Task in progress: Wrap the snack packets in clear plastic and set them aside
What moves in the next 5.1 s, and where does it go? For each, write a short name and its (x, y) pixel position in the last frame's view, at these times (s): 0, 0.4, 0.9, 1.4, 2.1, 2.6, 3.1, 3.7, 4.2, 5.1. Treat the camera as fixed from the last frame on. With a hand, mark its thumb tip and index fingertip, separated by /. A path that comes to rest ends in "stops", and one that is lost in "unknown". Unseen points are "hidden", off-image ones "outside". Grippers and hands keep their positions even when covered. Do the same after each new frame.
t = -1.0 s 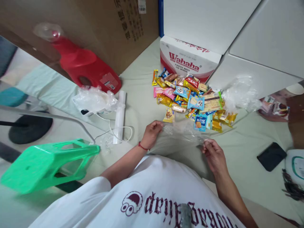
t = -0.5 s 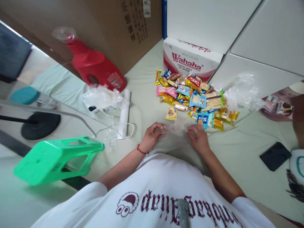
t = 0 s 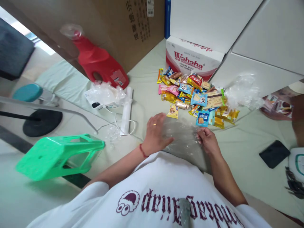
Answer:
clear plastic wrap sheet: (183, 139) (187, 137) (192, 145) (192, 145) (190, 150) (183, 146) (183, 146) (189, 145) (175, 143) (189, 147)
light blue snack packet: (199, 99) (199, 99) (199, 96) (183, 130) (186, 138) (191, 136) (183, 139) (183, 137) (180, 136) (186, 144)
left hand: (173, 136)/(166, 117) (167, 113)/(166, 115) (180, 129)/(182, 122) (173, 128)/(174, 120) (172, 145)/(170, 144) (172, 133)/(174, 124) (167, 132)/(167, 122) (169, 130)/(173, 123) (165, 130)/(168, 123) (186, 142)/(201, 151)
right hand: (196, 130)/(198, 133) (209, 133)/(212, 137) (200, 101)/(199, 93) (186, 128)/(186, 131) (202, 163)/(196, 160) (193, 141)/(192, 131) (191, 136)/(194, 127) (208, 129)/(208, 128) (182, 141)/(182, 137) (190, 155)/(185, 153)

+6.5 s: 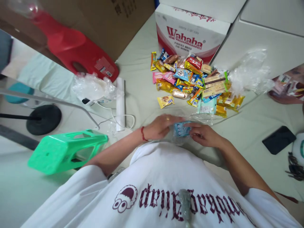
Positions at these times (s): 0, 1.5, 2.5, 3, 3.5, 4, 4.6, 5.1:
clear plastic wrap sheet: (183, 130) (181, 129) (190, 130) (185, 127) (177, 126) (173, 125) (178, 128) (188, 130)
left hand: (167, 129)/(183, 123) (170, 132)/(173, 124) (180, 131)/(183, 129) (178, 131)/(182, 127) (175, 131)/(178, 132) (163, 118)/(163, 116) (174, 125)/(176, 127) (181, 128)/(177, 116)
right hand: (192, 136)/(191, 140) (189, 124)/(187, 125) (203, 123)/(203, 127) (186, 112)/(184, 114) (183, 133)/(172, 129) (183, 133)/(173, 131) (174, 134)/(176, 135) (195, 133)/(200, 125)

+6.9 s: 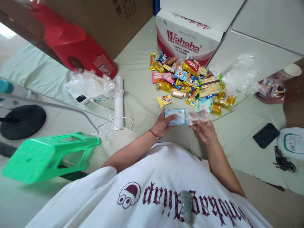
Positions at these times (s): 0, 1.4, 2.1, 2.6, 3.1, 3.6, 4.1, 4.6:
clear plastic wrap sheet: (187, 117) hidden (276, 82) stops
light blue snack packet: (176, 117) hidden (276, 81) stops
clear plastic wrap sheet: hidden hidden (235, 85) (196, 106) (190, 108) (190, 114) (180, 111) (185, 111)
left hand: (179, 115)/(173, 111) (160, 123)/(162, 122) (161, 124)/(163, 124) (193, 110)/(187, 103) (187, 104)/(185, 111) (188, 117)/(186, 115) (175, 119)/(171, 115) (171, 105)/(174, 110)

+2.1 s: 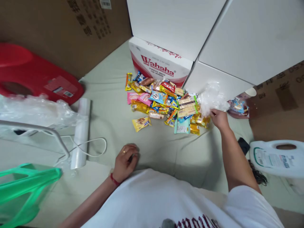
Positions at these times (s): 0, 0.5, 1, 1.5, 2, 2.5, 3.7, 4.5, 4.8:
clear plastic wrap sheet: (209, 106) (173, 134) (168, 135) (168, 141) (157, 138) (163, 138) (170, 137) (169, 138) (167, 140)
left hand: (136, 154)/(138, 154) (168, 141)/(163, 130) (163, 132)/(162, 138) (164, 146)/(163, 143) (150, 149)/(147, 144) (146, 133)/(151, 137) (162, 146)/(160, 146) (158, 144)/(155, 148) (164, 154)/(160, 151)
right hand: (211, 113)/(211, 109) (175, 142)/(175, 141) (173, 146)/(171, 144) (177, 138)/(177, 132) (164, 138)/(166, 133) (178, 130)/(176, 126) (166, 152)/(160, 153) (165, 154)/(164, 151) (164, 154)/(166, 143)

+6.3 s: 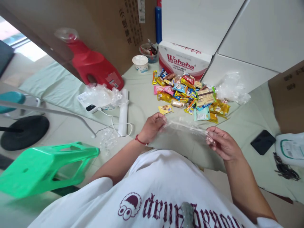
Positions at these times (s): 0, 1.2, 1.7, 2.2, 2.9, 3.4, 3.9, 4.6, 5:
clear plastic wrap sheet: (185, 129) (186, 133) (190, 136) stops
green-edged wafer packet: (206, 96) (206, 96) (206, 96) (206, 94) (205, 91) (207, 93) (209, 89) (210, 90) (193, 125)
left hand: (168, 121)/(164, 120) (170, 116)/(172, 114) (171, 127)/(173, 124) (176, 133)/(176, 120) (174, 132)/(176, 121) (174, 131)/(176, 121) (175, 137)/(176, 120) (175, 140)/(176, 121) (174, 144)/(174, 124)
right hand: (210, 133)/(208, 133) (198, 138)/(198, 139) (223, 125)/(222, 126) (209, 106)/(208, 99) (210, 91)/(207, 88) (206, 94)/(202, 87) (213, 92)/(214, 83) (212, 94)/(213, 85) (190, 131)/(191, 126)

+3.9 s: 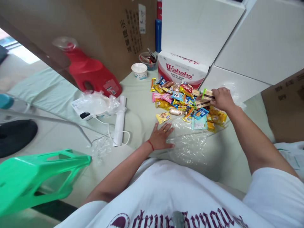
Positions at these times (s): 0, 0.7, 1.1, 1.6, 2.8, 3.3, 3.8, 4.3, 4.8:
clear plastic wrap sheet: (189, 144) (189, 144) (189, 144) (189, 144) (179, 156) (181, 148) (176, 143) (176, 148) (176, 143)
green-edged wafer packet: (206, 98) (207, 99) (191, 135) (179, 142) (179, 145) (178, 147) (193, 158) (194, 151) (199, 143)
left hand: (173, 146)/(174, 129) (173, 150)/(174, 129) (172, 154)/(172, 132) (166, 150)/(166, 131) (160, 165)/(153, 167) (194, 129)/(184, 125) (163, 127)/(162, 134) (160, 143)/(163, 125) (158, 125)/(157, 130)
right hand: (210, 101)/(211, 92) (209, 103)/(210, 95) (188, 141)/(189, 136) (182, 147)/(180, 135) (184, 151)/(180, 140) (182, 149)/(179, 141) (202, 157)/(193, 151) (197, 156)/(196, 150) (201, 144)/(194, 140)

